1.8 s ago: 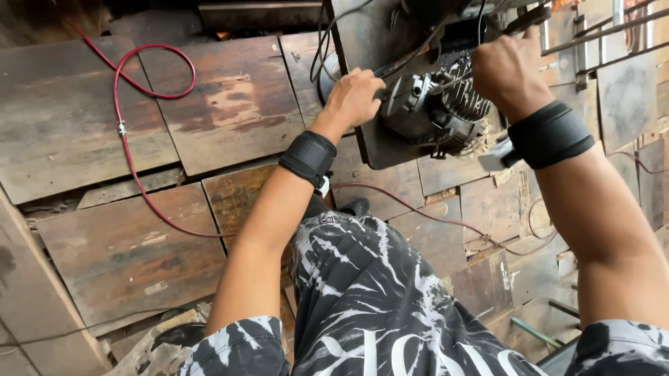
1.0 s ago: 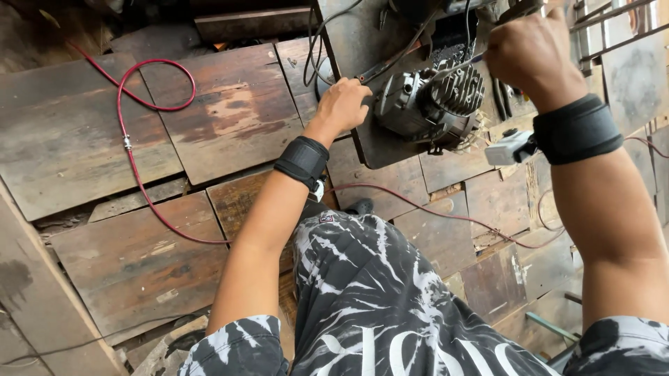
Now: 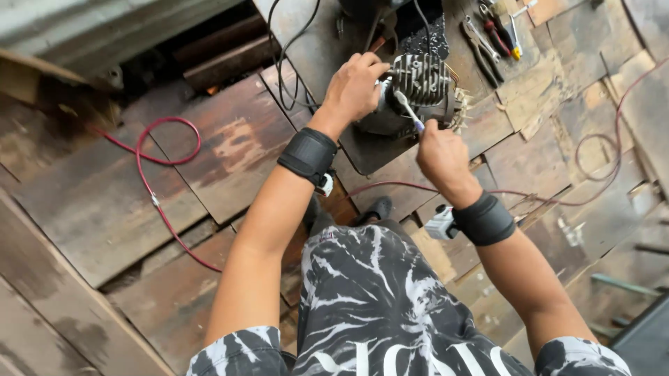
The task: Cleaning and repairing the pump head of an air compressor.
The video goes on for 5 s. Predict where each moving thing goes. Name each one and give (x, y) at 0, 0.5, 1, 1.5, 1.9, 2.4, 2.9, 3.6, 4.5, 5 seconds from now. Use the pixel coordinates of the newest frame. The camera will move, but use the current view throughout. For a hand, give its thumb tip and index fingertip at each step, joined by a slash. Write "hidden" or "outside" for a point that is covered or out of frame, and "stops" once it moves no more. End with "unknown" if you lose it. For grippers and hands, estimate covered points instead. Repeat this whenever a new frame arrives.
white and purple toothbrush: (411, 113) (410, 126) (404, 124) (441, 106) (436, 121) (457, 79) (452, 58) (444, 70) (416, 55) (423, 61)
left hand: (378, 85)/(387, 70) (410, 78)/(426, 70) (405, 74)/(419, 70) (403, 76)/(436, 54) (394, 87)/(426, 63) (426, 97)/(439, 78) (459, 107)/(448, 68) (457, 118)/(436, 85) (457, 116)/(435, 87) (454, 119)/(430, 89)
right hand: (424, 133)/(431, 134) (407, 151)/(407, 157) (406, 146)/(407, 150) (447, 121)/(446, 132) (443, 139)/(446, 150) (480, 82)/(482, 92) (472, 54)/(472, 60) (460, 61)/(460, 61) (434, 54)/(435, 53) (439, 59)/(441, 59)

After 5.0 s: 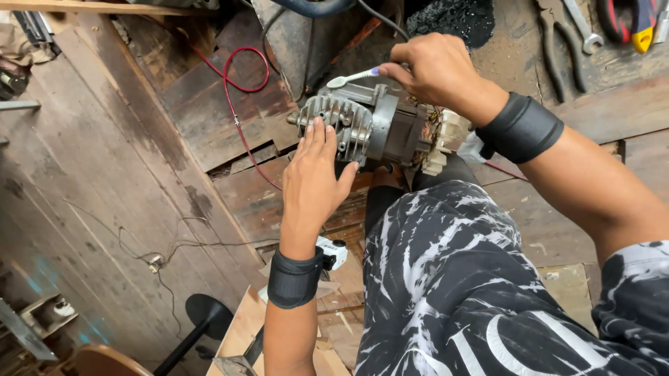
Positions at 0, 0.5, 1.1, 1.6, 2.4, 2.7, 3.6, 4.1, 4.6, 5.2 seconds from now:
white and purple toothbrush: (361, 75) (418, 112) (427, 121) (431, 134) (455, 127) (469, 117) (457, 94) (450, 110) stops
left hand: (355, 164)/(329, 125) (359, 167)/(333, 125) (370, 145)/(351, 88) (372, 106)/(356, 45) (408, 83)/(396, 50) (410, 89)/(399, 57) (397, 110)/(385, 80) (396, 120)/(385, 92) (396, 123)/(385, 98) (395, 125)/(385, 99)
right hand: (382, 74)/(400, 68) (438, 113)/(446, 109) (457, 126)/(457, 124) (453, 135)/(454, 136) (481, 128)/(489, 128) (494, 123)/(504, 123) (478, 88)/(490, 78) (474, 99)/(476, 91) (469, 100)/(474, 90) (470, 105)/(476, 96)

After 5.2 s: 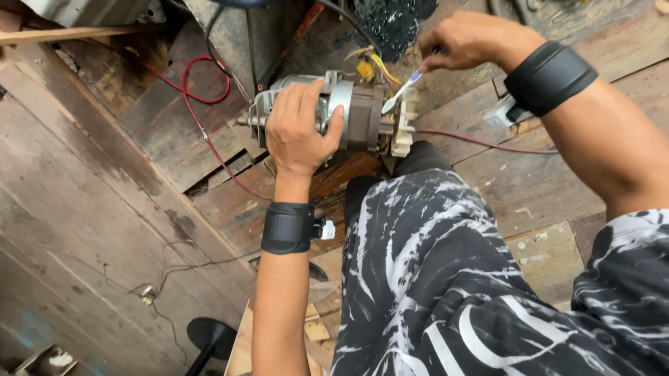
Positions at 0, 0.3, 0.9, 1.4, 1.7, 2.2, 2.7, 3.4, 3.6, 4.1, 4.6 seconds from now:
white and purple toothbrush: (405, 88) (405, 101) (404, 92) (407, 104) (407, 99) (411, 96) (401, 102) (406, 99) (412, 96) (403, 95) (403, 105)
right hand: (424, 79)/(429, 69) (422, 83)/(428, 71) (423, 80)/(429, 69) (426, 95)/(438, 86) (426, 89)/(436, 79) (429, 90)/(446, 80) (422, 91)/(435, 83) (427, 90)/(434, 81) (430, 85)/(438, 76) (423, 83)/(431, 74) (421, 101)/(437, 97)

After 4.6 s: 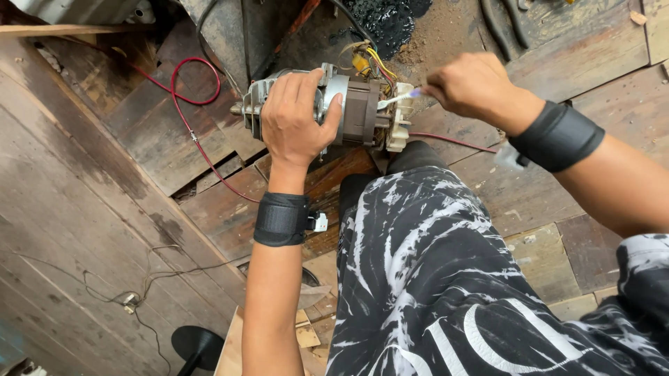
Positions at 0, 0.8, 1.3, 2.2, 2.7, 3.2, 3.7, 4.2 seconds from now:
white and purple toothbrush: (402, 97) (404, 104) (430, 64) (415, 92) (414, 79) (412, 55) (416, 78) (409, 85)
right hand: (421, 94)/(436, 90) (422, 105)/(444, 105) (448, 67)/(471, 64) (440, 86)/(459, 82) (429, 63)/(433, 50) (426, 42)/(427, 29) (433, 60)/(447, 42) (425, 80)/(449, 77)

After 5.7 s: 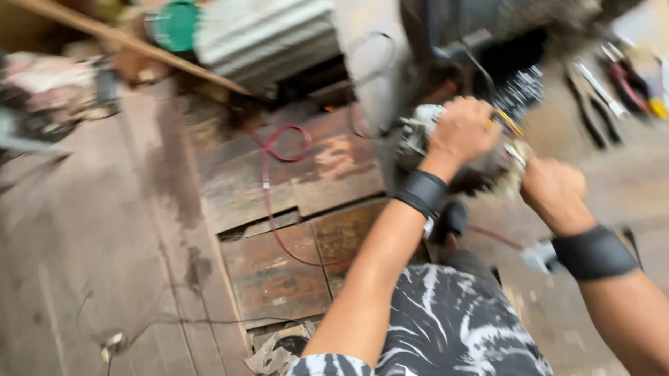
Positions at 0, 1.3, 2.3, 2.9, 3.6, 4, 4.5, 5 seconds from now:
white and purple toothbrush: (516, 154) (520, 121) (522, 108) (526, 129) (528, 115) (507, 132) (510, 130) (507, 139)
left hand: (501, 122)/(486, 115) (501, 93)/(483, 87) (502, 87)/(484, 79) (473, 82)/(486, 69) (475, 80)/(471, 65) (474, 82)/(471, 64) (477, 85)/(471, 69) (478, 89)/(470, 76)
right hand: (531, 169)/(533, 172) (520, 137)/(527, 144) (530, 126)/(534, 130) (542, 147)/(544, 150) (545, 130)/(545, 130) (505, 148)/(509, 154) (510, 146)/(516, 153) (509, 149)/(516, 153)

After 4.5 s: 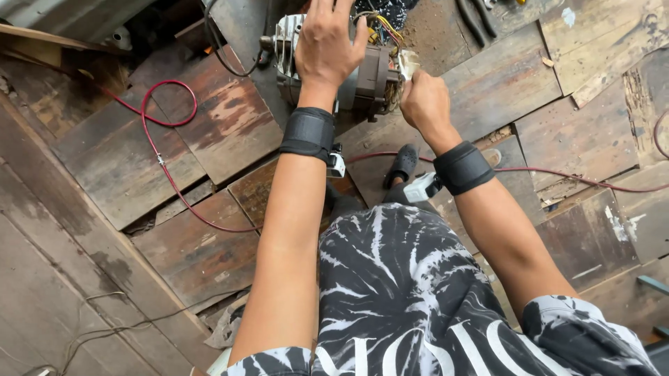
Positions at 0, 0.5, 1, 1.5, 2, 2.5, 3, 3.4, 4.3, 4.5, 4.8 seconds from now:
white and purple toothbrush: (405, 67) (404, 77) (415, 67) (402, 70) (401, 65) (394, 69) (395, 78) (393, 81) (398, 83) (402, 82) (407, 80)
left hand: (362, 19)/outside (364, 23)/(352, 7) (362, 21)/(350, 7) (363, 23)/(350, 12) (359, 22)/(346, 13) (360, 27)/(347, 17) stops
right hand: (408, 85)/(414, 91) (407, 87)/(414, 91) (419, 90)/(424, 93) (411, 86)/(416, 90) (417, 85)/(421, 90) (406, 95)/(409, 98) (406, 105)/(408, 108) (403, 100)/(405, 105) (403, 106)/(406, 108) (409, 111)/(409, 113) (409, 106)/(411, 107)

